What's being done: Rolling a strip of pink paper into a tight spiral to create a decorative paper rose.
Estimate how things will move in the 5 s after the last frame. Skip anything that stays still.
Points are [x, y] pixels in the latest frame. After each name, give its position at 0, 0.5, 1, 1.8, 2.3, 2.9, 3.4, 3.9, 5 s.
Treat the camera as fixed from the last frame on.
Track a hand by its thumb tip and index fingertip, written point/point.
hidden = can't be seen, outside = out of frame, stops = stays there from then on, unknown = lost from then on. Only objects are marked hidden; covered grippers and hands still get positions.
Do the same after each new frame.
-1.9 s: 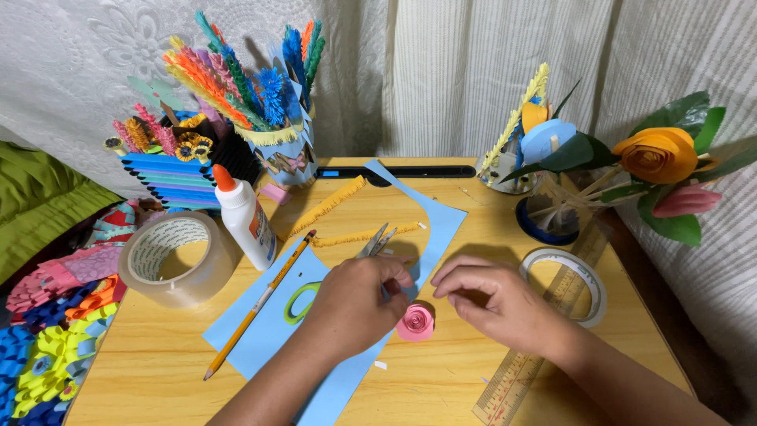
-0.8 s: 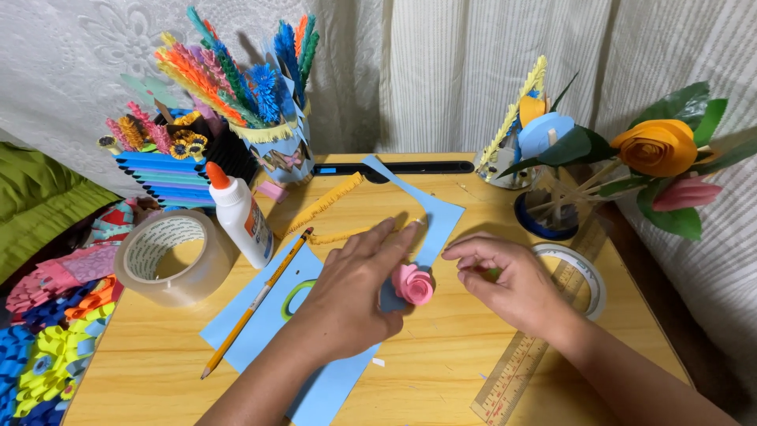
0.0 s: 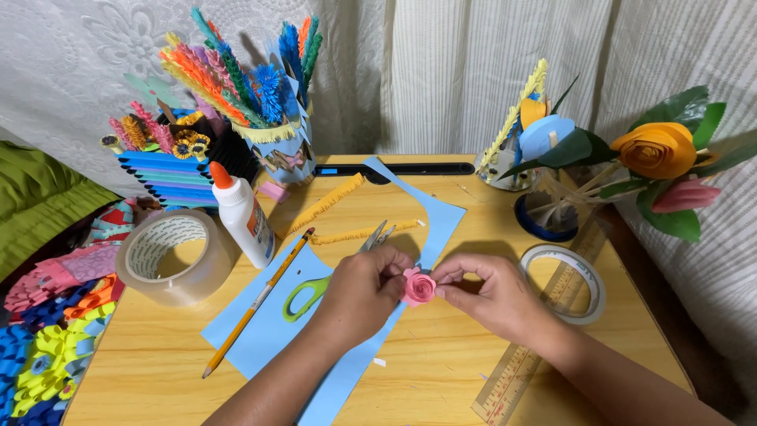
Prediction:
pink paper spiral rose: [419, 286] [428, 289] [431, 288] [429, 292] [433, 294] [431, 291] [428, 283] [426, 273] [436, 271]
left hand: [401, 283]/[411, 272] [408, 281]/[413, 265] [426, 286]/[421, 271] [433, 300]/[426, 275] [434, 298]/[431, 271] [432, 292]/[439, 279] [423, 290]/[430, 261] [427, 283]/[430, 251] [435, 291]/[438, 257]
right hand: [438, 292]/[430, 284] [441, 286]/[436, 265] [439, 286]/[432, 256] [441, 287]/[428, 266] [439, 296]/[426, 271] [442, 280]/[430, 279] [431, 308]/[419, 269] [439, 291]/[427, 249] [443, 289]/[432, 241]

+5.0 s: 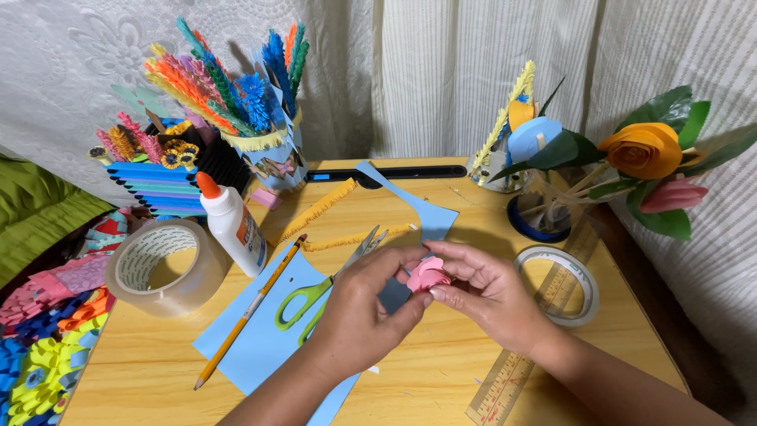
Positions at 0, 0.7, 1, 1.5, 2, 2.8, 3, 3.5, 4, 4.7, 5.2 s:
pink paper spiral rose: [427, 276] [429, 277] [427, 278] [426, 276] [429, 275] [418, 289] [421, 290] [415, 298] [428, 275] [430, 288] [427, 305]
left hand: [425, 296]/[428, 262] [423, 290]/[424, 257] [422, 294]/[427, 260] [420, 288]/[426, 259] [419, 279]/[427, 261] [393, 274]/[398, 256] [398, 283]/[394, 287] [403, 287]/[406, 288] [383, 283]/[394, 286] [395, 296]/[393, 299] [411, 288]/[406, 295]
right hand: [434, 294]/[423, 246] [432, 297]/[423, 245] [429, 302]/[427, 246] [428, 300]/[424, 248] [429, 295]/[424, 246] [439, 273]/[429, 249] [445, 281]/[433, 274] [421, 294]/[413, 287] [448, 276]/[438, 260] [447, 277]/[432, 267] [442, 284]/[422, 290]

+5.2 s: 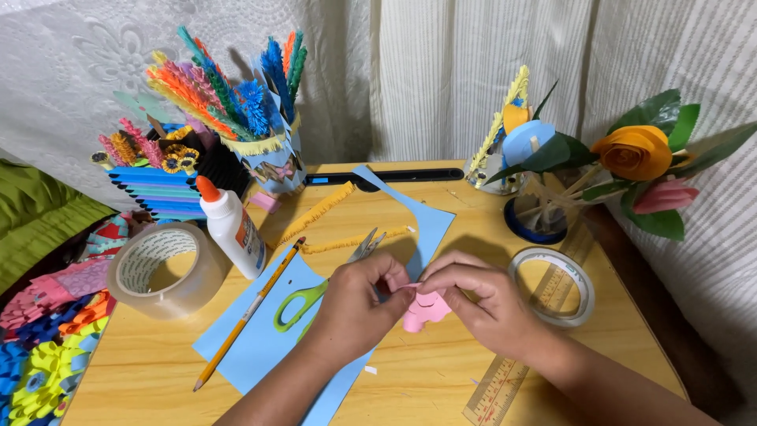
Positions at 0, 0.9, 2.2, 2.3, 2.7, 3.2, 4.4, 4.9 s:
pink paper spiral rose: [425, 306] [424, 284] [421, 299] [421, 301] [427, 298] [410, 290] [439, 285] [428, 296]
left hand: [409, 290]/[404, 297] [404, 289]/[407, 291] [414, 283]/[420, 277] [417, 284]/[425, 280] [410, 283]/[416, 284] [391, 263]/[394, 235] [408, 280]/[392, 281] [406, 278]/[408, 253]
right hand: [439, 285]/[420, 292] [441, 288]/[426, 271] [424, 296]/[432, 271] [426, 293]/[425, 273] [435, 281]/[438, 281] [437, 290]/[429, 288] [455, 269]/[430, 268] [441, 285]/[418, 279]

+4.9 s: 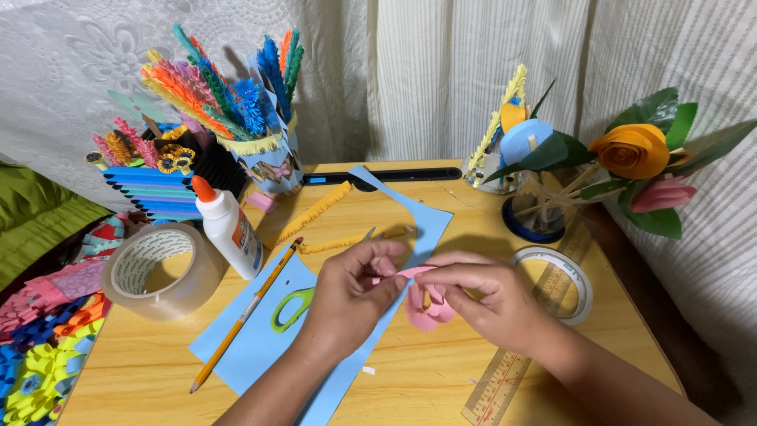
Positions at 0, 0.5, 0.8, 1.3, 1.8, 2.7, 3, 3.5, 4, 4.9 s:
pink paper spiral rose: [427, 296] [437, 281] [448, 269] [455, 267] [429, 284] [435, 289] [427, 287] [432, 295] [421, 292] [426, 290]
left hand: [405, 279]/[406, 253] [393, 277]/[402, 270] [395, 285]/[396, 274] [414, 287]/[416, 240] [420, 294]/[426, 256] [429, 298]/[435, 262] [423, 291]/[429, 265] [418, 296]/[423, 279] [410, 289]/[410, 281] [426, 300]/[417, 294]
right hand: [439, 285]/[417, 279] [459, 266]/[433, 256] [466, 253]/[449, 242] [466, 259]/[453, 240] [443, 282]/[431, 259] [443, 278]/[436, 256] [436, 291]/[430, 257] [438, 285]/[438, 275] [435, 292]/[428, 278] [435, 288]/[433, 280]

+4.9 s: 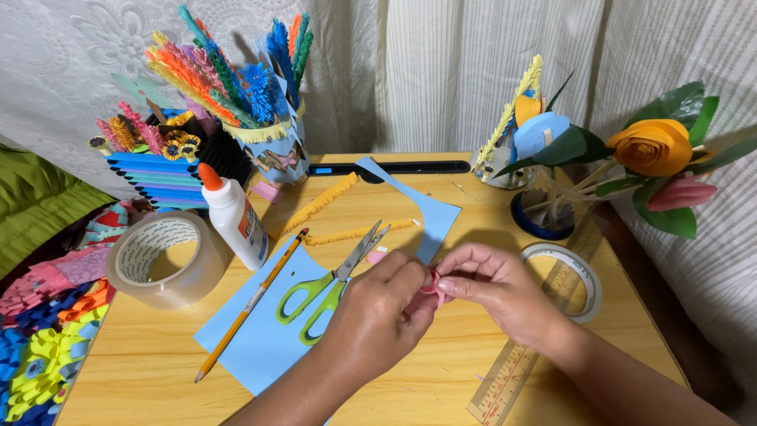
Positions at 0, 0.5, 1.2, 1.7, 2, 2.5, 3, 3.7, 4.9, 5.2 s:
pink paper spiral rose: [433, 286] [437, 272] [437, 269] [435, 276] [437, 284] [438, 285] [442, 282] [436, 284] [438, 264] [439, 264]
left hand: [433, 297]/[424, 291] [437, 295]/[429, 268] [425, 282]/[416, 275] [413, 274]/[408, 274] [421, 277]/[432, 258] [437, 293]/[441, 260] [442, 297]/[447, 279] [431, 288]/[432, 271] [399, 294]/[430, 255] [419, 285]/[421, 257]
right hand: [442, 285]/[439, 277] [451, 272]/[445, 258] [455, 268]/[446, 252] [448, 282]/[436, 266] [445, 291]/[436, 269] [448, 286]/[441, 275] [465, 257]/[459, 229] [449, 283]/[448, 265] [456, 265]/[452, 245] [456, 266]/[448, 243]

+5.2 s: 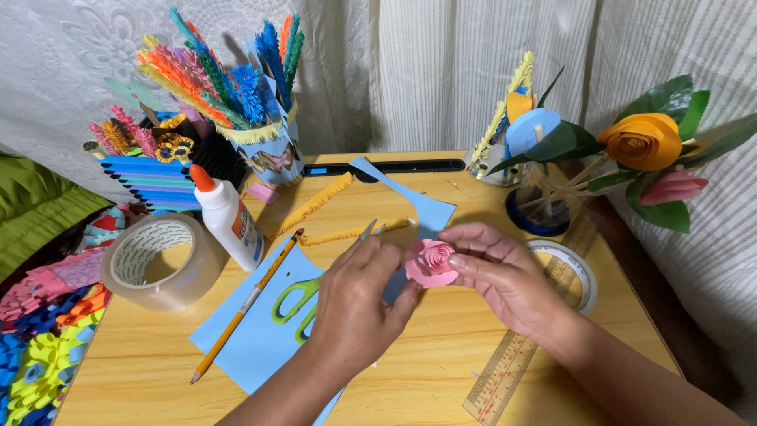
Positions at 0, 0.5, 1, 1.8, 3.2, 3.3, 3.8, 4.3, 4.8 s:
pink paper spiral rose: [434, 262] [431, 268] [432, 273] [436, 275] [424, 282] [422, 283] [424, 279] [430, 267] [430, 269]
left hand: [414, 282]/[416, 254] [408, 274]/[421, 253] [413, 278]/[431, 247] [427, 277]/[431, 264] [406, 273]/[412, 282] [405, 274]/[410, 281] [411, 274]/[412, 272] [412, 268]/[414, 255] [409, 266]/[411, 255]
right hand: [451, 263]/[443, 240] [447, 273]/[430, 253] [444, 277]/[429, 260] [445, 275]/[434, 260] [437, 290]/[437, 281] [433, 294]/[433, 285] [429, 295]/[429, 293] [444, 274]/[441, 257] [444, 279]/[431, 239]

